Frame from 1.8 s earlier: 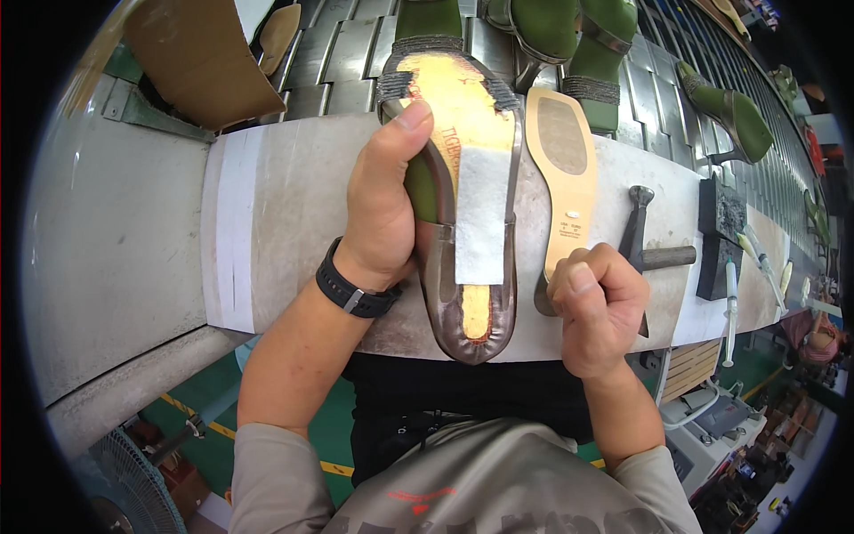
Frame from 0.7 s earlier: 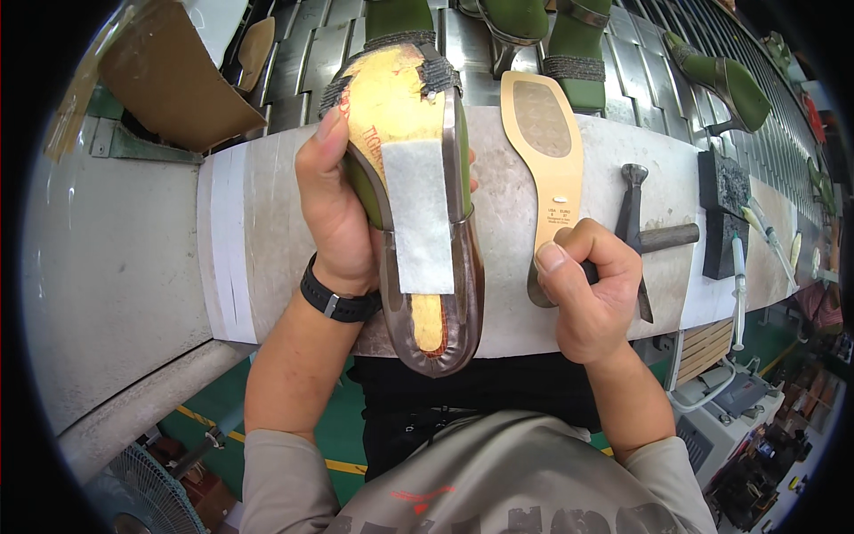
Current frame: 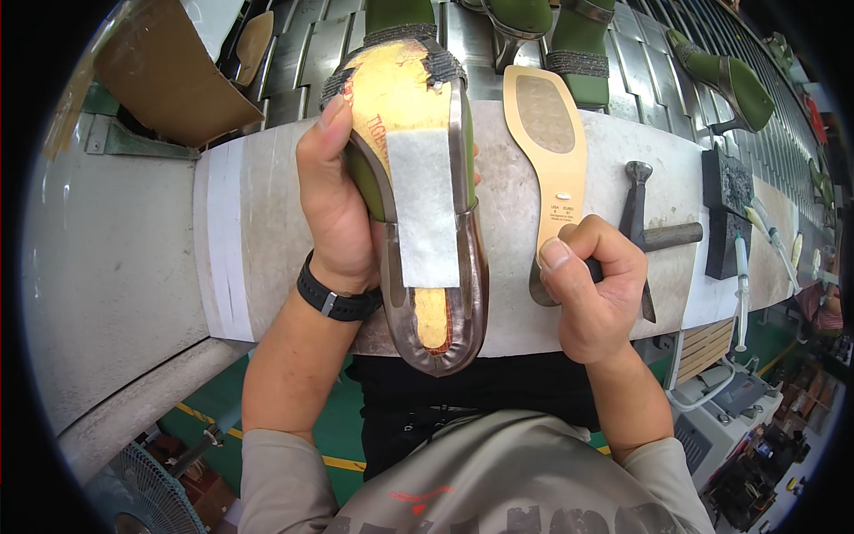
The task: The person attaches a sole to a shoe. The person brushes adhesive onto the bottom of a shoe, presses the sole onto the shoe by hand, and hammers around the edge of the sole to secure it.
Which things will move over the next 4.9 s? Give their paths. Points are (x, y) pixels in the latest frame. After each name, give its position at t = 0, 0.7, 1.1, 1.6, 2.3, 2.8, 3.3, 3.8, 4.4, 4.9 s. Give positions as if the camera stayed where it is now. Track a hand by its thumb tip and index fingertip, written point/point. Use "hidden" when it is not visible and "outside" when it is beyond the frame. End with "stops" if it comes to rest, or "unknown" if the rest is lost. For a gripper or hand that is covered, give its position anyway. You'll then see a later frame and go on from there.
metallic sandal upper on green last: (420, 203) (444, 179) (425, 256) (419, 458) outside (387, 491) (476, 475) outside outside (399, 438)
tan sole with metallic high heel: hidden (561, 194) (582, 338) (543, 454) (488, 514) (509, 504) (606, 444) (511, 533) outside (384, 486)
left hand: (297, 100)/(428, 89) (360, 102)/(440, 86) (381, 355)/(410, 129) (362, 455)/(329, 178) outside/(499, 482) (238, 469)/(528, 329) outside/(655, 158) outside/(487, 508) outside/(294, 507) (282, 435)/(233, 407)

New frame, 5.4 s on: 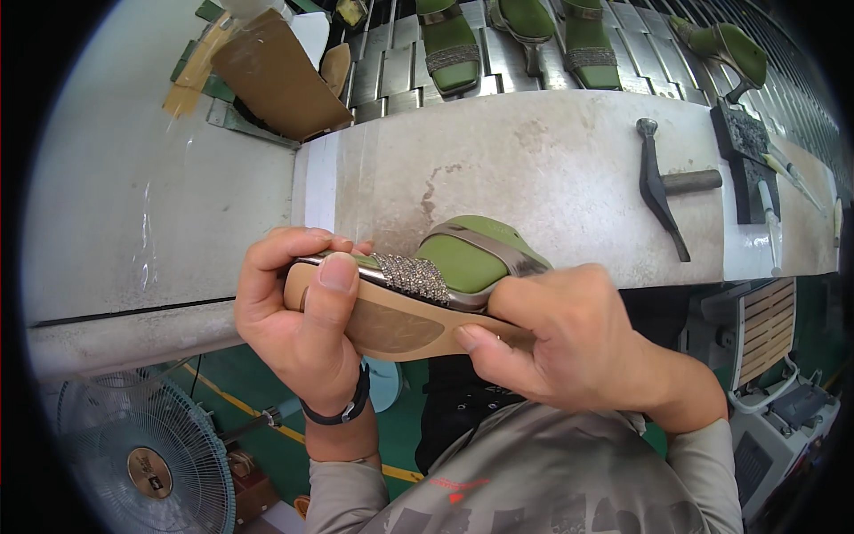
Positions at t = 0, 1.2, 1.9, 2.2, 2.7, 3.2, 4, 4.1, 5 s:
metallic sandal upper on green last: (447, 270) (496, 249) (490, 262) (508, 233) (526, 225) (525, 226) (534, 225) (533, 225) (540, 243)
tan sole with metallic high heel: (427, 331) (535, 290) (514, 283) (540, 234) (564, 226) (563, 226) (574, 225) (573, 230) (566, 203)
left hand: (337, 251)/(317, 232) (414, 172)/(529, 179) (415, 178)/(529, 179) (499, 86)/(527, 118) (519, 96)/(549, 109) (518, 96)/(549, 111) (540, 108)/(555, 106) (542, 108)/(553, 104) (532, 105)/(543, 106)
right hand: (474, 339)/(502, 324) (548, 284)/(544, 252) (532, 261)/(529, 234) (519, 169)/(519, 137) (522, 170)/(551, 177) (517, 175)/(547, 178) (532, 186)/(532, 165) (527, 191)/(529, 166) (540, 208)/(546, 171)

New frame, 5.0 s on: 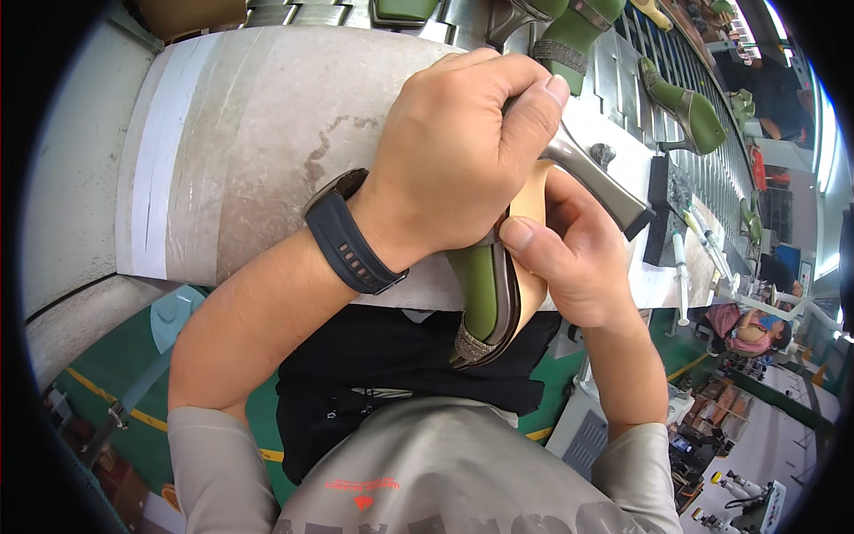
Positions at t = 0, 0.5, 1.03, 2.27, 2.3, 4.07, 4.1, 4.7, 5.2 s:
metallic sandal upper on green last: (480, 260) (489, 249) (491, 237) (457, 191) (442, 203) (484, 206) (487, 209) (486, 226) (483, 227)
tan sole with metallic high heel: (530, 220) (524, 258) (535, 237) (473, 239) (465, 255) (537, 193) (541, 196) (540, 231) (539, 227)
left hand: (552, 88)/(541, 90) (547, 126)/(542, 107) (558, 109)/(549, 94) (403, 243)/(328, 106) (389, 308)/(289, 149) (521, 101)/(486, 125) (525, 104)/(488, 126) (540, 157)/(510, 157) (545, 169)/(506, 158)
right hand: (499, 219)/(498, 163) (513, 185)/(491, 180) (552, 271)/(517, 213) (501, 254)/(525, 163) (498, 273)/(527, 172) (676, 225)/(609, 297) (674, 227)/(606, 295) (512, 247)/(469, 224) (497, 245)/(470, 222)

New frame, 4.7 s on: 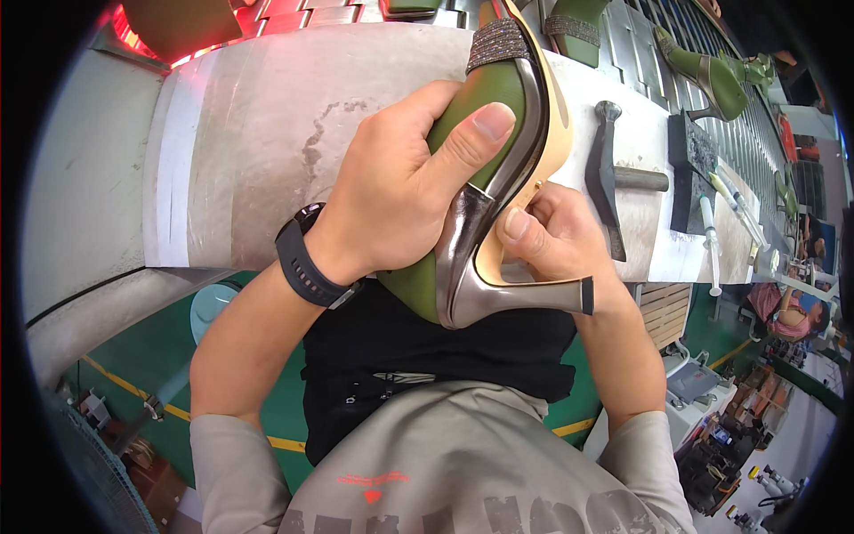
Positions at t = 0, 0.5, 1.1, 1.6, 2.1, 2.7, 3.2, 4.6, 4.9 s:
metallic sandal upper on green last: (474, 190) (471, 191) (496, 146) (494, 185) (451, 173) (472, 162) (502, 191) (515, 202) (475, 188)
tan sole with metallic high heel: (531, 190) (529, 186) (532, 208) (537, 201) (487, 204) (507, 203) (537, 212) (524, 229) (460, 243)
dark cobbler's hammer: (607, 176) (607, 176) (607, 176) (607, 176) (607, 176) (607, 176) (624, 234) (677, 223) (627, 302)
left hand: (506, 107)/(495, 121) (514, 119)/(491, 122) (539, 147)/(494, 99) (534, 130)/(490, 98) (466, 222)/(504, 89) (473, 191)/(503, 94) (514, 239)/(559, 107) (490, 256)/(553, 110) (488, 223)/(526, 121)
right hand: (498, 207)/(465, 194) (486, 207)/(467, 191) (487, 258)/(461, 192) (466, 237)/(460, 210) (548, 196)/(583, 120) (554, 174)/(583, 93) (606, 202)/(607, 168) (611, 209)/(611, 172) (561, 265)/(589, 215)

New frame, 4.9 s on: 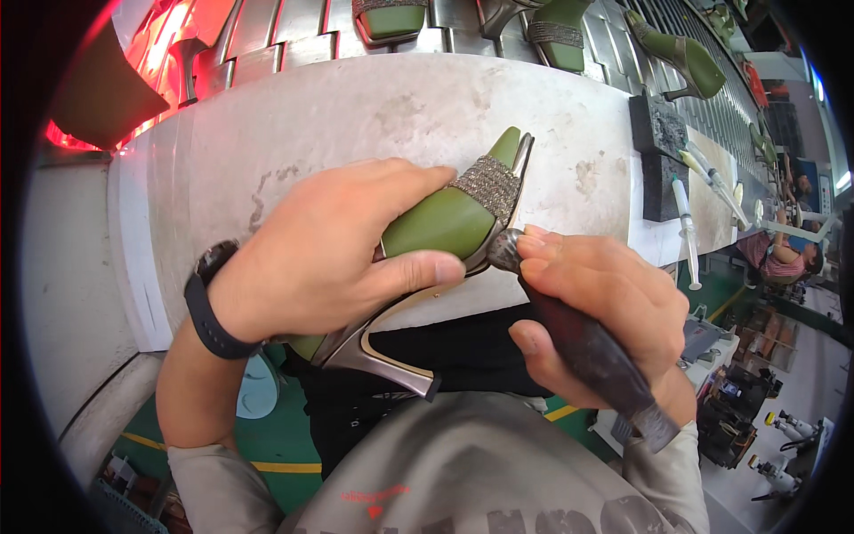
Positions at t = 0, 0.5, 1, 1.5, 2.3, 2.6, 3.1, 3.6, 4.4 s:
metallic sandal upper on green last: (420, 240) (434, 245) (436, 245) (423, 240) (416, 240) (435, 229) (455, 232) (454, 231) (576, 341)
tan sole with metallic high heel: (414, 300) (404, 370) (402, 368) (417, 313) (400, 322) (472, 280) (488, 249) (485, 225) (616, 316)
dark cobbler's hammer: (587, 344) (551, 373) (485, 407) (493, 391) (486, 399) (448, 430) (656, 289) (647, 170) (752, 475)
left hand: (440, 272)/(463, 153) (454, 268)/(438, 184) (451, 264)/(442, 188) (450, 251)/(444, 179) (447, 241)/(437, 179) (455, 241)/(444, 182) (490, 273)/(452, 135) (471, 251)/(456, 142) (600, 323)/(695, 219)
right hand: (517, 312)/(538, 262) (497, 340)/(522, 295) (434, 377)/(451, 335) (444, 371)/(463, 329) (429, 375)/(441, 342) (422, 362)/(439, 334) (635, 276)/(635, 220) (571, 134)/(557, 124) (685, 527)/(728, 444)

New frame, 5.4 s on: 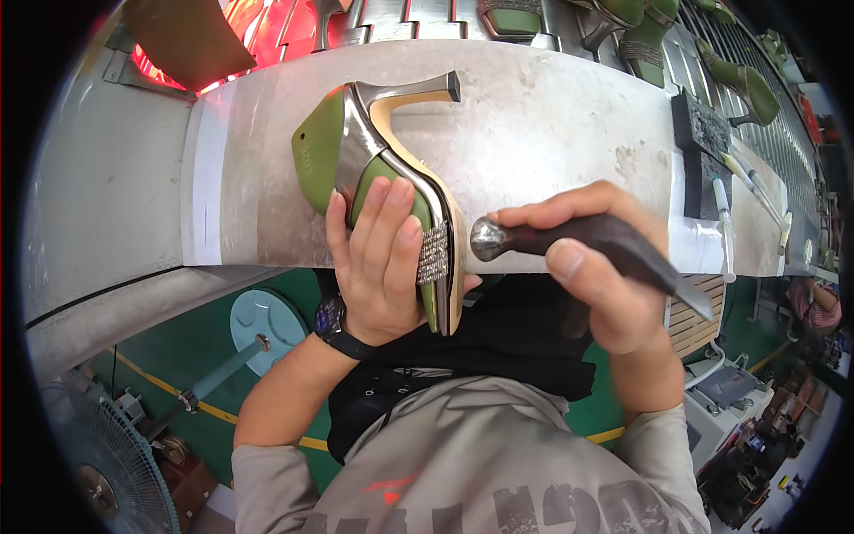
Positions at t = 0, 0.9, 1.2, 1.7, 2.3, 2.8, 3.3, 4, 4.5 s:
metallic sandal upper on green last: (380, 187) (382, 187) (395, 206) (409, 202) (410, 212) (410, 198) (410, 194) (405, 190) (401, 198)
tan sole with metallic high heel: (434, 184) (433, 177) (444, 197) (458, 198) (469, 213) (442, 172) (452, 190) (453, 197) (449, 203)
dark cobbler's hammer: (600, 243) (543, 397) (617, 330) (592, 288) (539, 109) (540, 110) (484, 58) (502, 34) (507, 93)
left hand: (473, 275)/(412, 213) (474, 266)/(420, 212) (482, 299)/(436, 247) (461, 274)/(462, 258) (469, 291)/(472, 278) (435, 266)/(401, 98) (438, 253)/(398, 100) (436, 251)/(394, 98) (433, 255)/(390, 99)
right hand: (552, 250)/(535, 209) (479, 383)/(478, 351) (586, 348)/(583, 298) (545, 307)/(548, 251) (466, 111)/(463, 124) (561, 47)/(536, 85) (492, 0)/(484, 41) (466, 26)/(467, 60) (522, 35)/(507, 78)

